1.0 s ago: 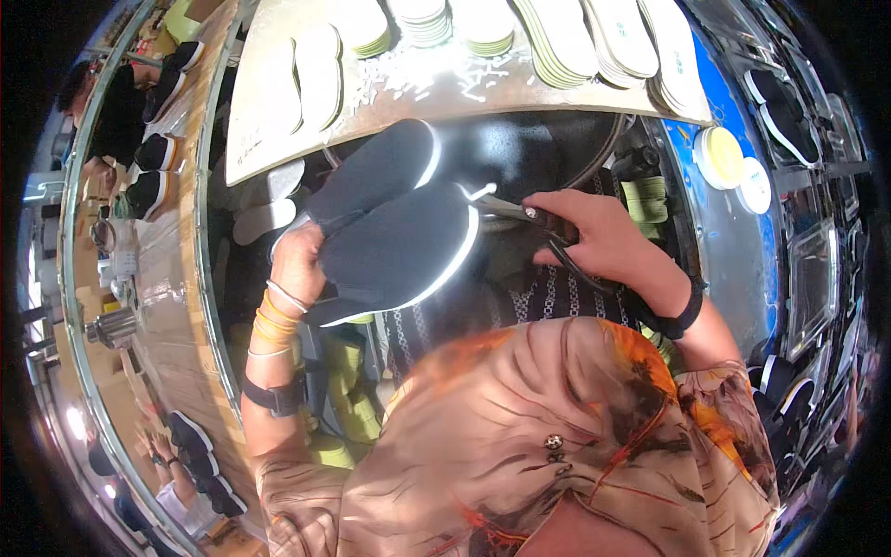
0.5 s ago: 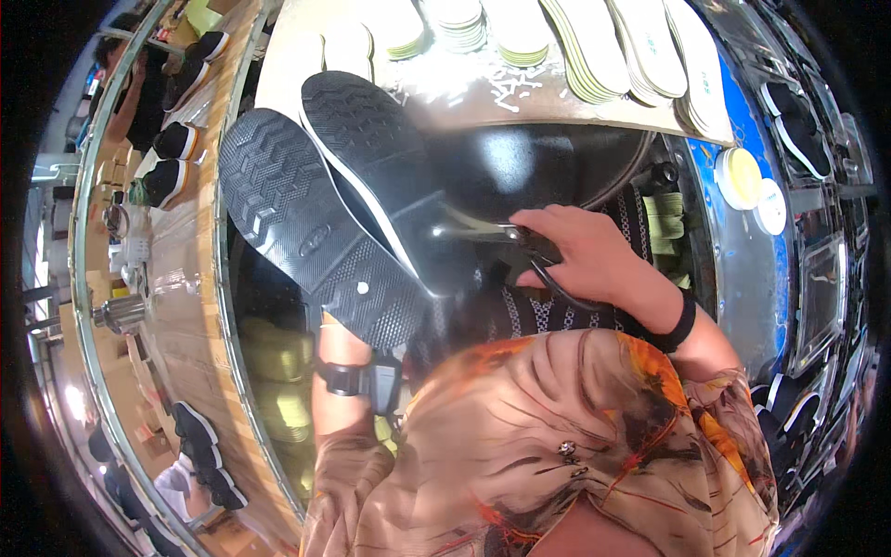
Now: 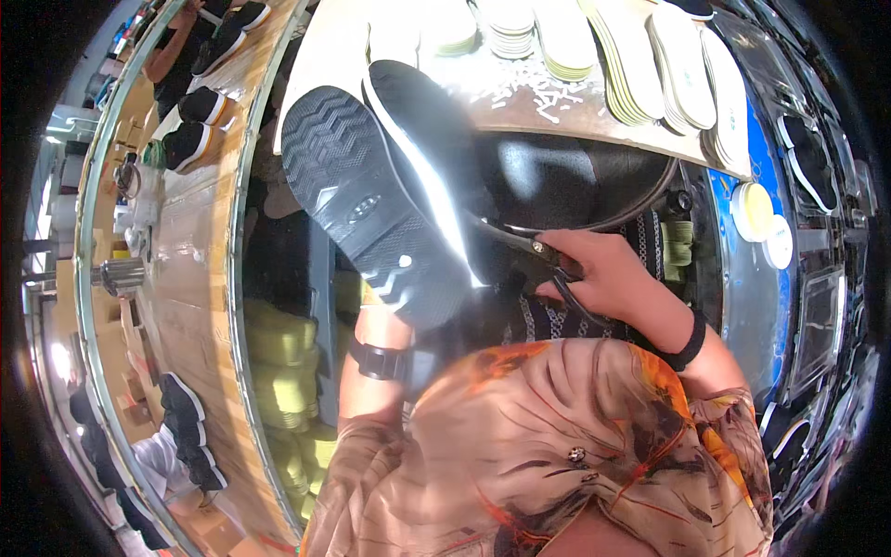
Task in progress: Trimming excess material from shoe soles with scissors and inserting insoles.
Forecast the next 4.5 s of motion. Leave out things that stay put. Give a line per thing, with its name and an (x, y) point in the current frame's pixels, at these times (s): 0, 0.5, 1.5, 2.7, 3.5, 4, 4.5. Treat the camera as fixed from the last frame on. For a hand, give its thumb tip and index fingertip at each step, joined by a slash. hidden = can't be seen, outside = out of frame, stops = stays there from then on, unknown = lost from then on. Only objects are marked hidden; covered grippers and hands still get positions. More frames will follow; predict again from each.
black-handled metal scissors: (537, 248) (525, 242) (810, 121) (449, 307) (638, 206) (583, 217) (592, 247)
pair of black shoes with white trim: (393, 192) (382, 219) hidden hidden hidden hidden hidden
pair of black shoes with white trim: (807, 163) (823, 145) (838, 124) (519, 180) (490, 181) (463, 248) (454, 218)
left hand: (397, 223)/(420, 212) (366, 213)/(381, 213) (484, 203)/(479, 203) (458, 168)/(475, 160) (444, 200)/(434, 203) (409, 257)/(420, 233) (393, 231)/(397, 215)
right hand: (542, 294)/(540, 238) (526, 278)/(515, 225) (805, 137)/(818, 116) (524, 279)/(481, 240) (623, 237)/(620, 199) (584, 255)/(586, 201) (594, 289)/(596, 243)

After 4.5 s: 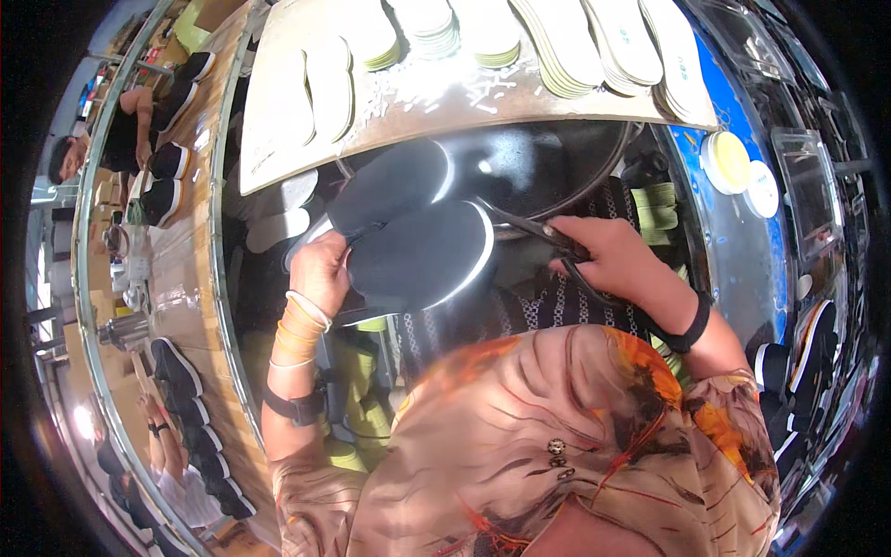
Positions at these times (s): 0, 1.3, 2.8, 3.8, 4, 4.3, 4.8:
black-handled metal scissors: (547, 233) (506, 248) (615, 210) (625, 172) (813, 215) (819, 311) hidden
pair of black shoes with white trim: (404, 230) (361, 207) (176, 86) hidden hidden hidden hidden
pair of black shoes with orange soles: (814, 348) (814, 348) (814, 348) (814, 348) (814, 348) (826, 274) hidden
left hand: (351, 252)/(352, 236) (380, 242)/(399, 224) (214, 163)/(178, 159) (425, 215)/(425, 203) (432, 195)/(426, 195) (422, 184)/(413, 193) (442, 172)/(443, 165)
right hand: (555, 275)/(552, 228) (513, 289)/(506, 233) (591, 232)/(601, 187) (630, 184)/(616, 147) (807, 234)/(820, 208) (818, 321)/(830, 311) (843, 240)/(851, 209)

